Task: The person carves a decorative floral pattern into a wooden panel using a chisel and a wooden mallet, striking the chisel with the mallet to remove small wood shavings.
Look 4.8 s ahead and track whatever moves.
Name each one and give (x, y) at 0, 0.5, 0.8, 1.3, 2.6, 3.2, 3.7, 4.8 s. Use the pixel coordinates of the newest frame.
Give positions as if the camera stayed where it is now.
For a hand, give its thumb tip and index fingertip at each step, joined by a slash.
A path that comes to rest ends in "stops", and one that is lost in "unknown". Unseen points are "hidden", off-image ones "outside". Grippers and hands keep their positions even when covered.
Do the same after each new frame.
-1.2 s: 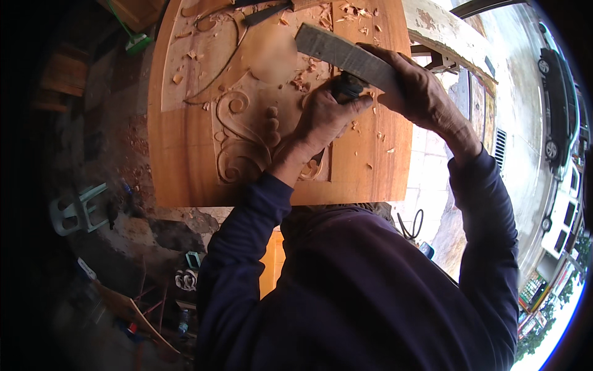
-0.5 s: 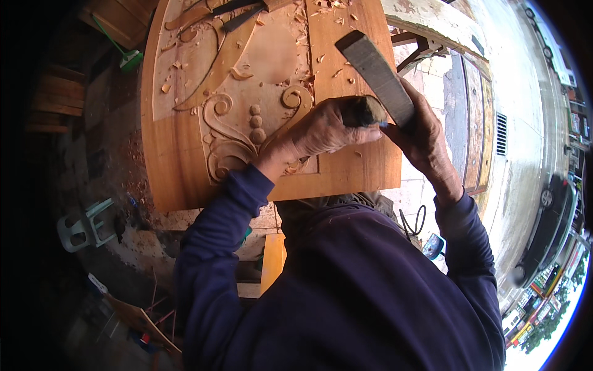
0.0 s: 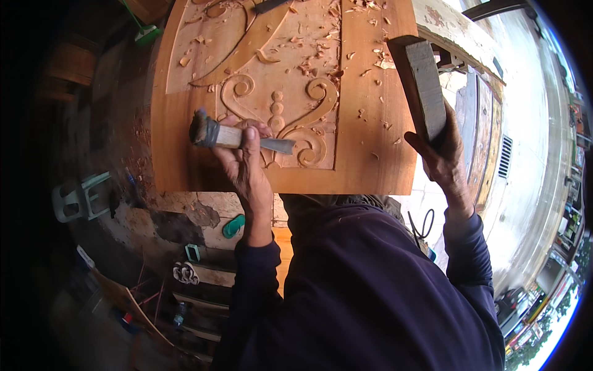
wooden-handled chisel: (239, 138) (245, 142) (247, 146) (246, 135) (258, 114) (270, 102) (278, 97) (292, 96)
wooden block mallet: (422, 88) (293, 34) (199, 52) (160, 118) (206, 83) (196, 27) (249, 52) hidden
left hand: (242, 128)/(227, 114) (253, 132)/(236, 130) (256, 134)/(240, 133) (261, 126)/(243, 124) (272, 109)/(258, 101) (288, 104)/(276, 93) (290, 89)/(282, 81) (298, 54)/(292, 51)
right hand: (409, 135)/(431, 94) (299, 86)/outside (210, 96)/(148, 15) (195, 77)/(156, 100) (230, 37)/(182, 49) (264, 19)/(212, 14) (306, 34)/(250, 31) outside

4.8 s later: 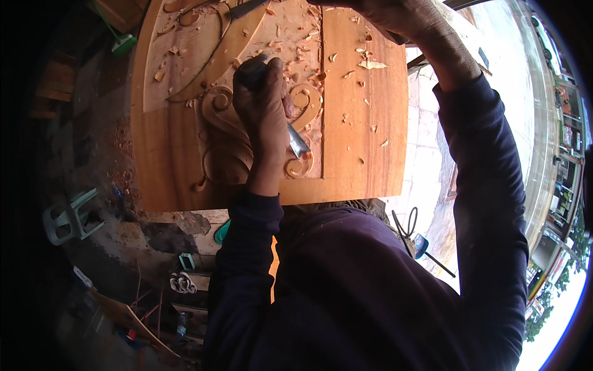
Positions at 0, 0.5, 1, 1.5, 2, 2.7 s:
wooden-handled chisel: (275, 107) (270, 110) (282, 111) (307, 101) (305, 102) (330, 106)
wooden block mallet: hidden hidden (262, 46) outside (311, 39) (372, 30)
left hand: (278, 62)/(272, 59) (267, 65)/(262, 65) (292, 65)/(284, 61) (321, 68)/(312, 61) (336, 75)/(328, 71) (367, 92)/(359, 90)
right hand: outside (303, 23)/outside (326, 36)/(276, 10) (340, 42)/outside (355, 60)/(338, 18) (385, 82)/(384, 34)

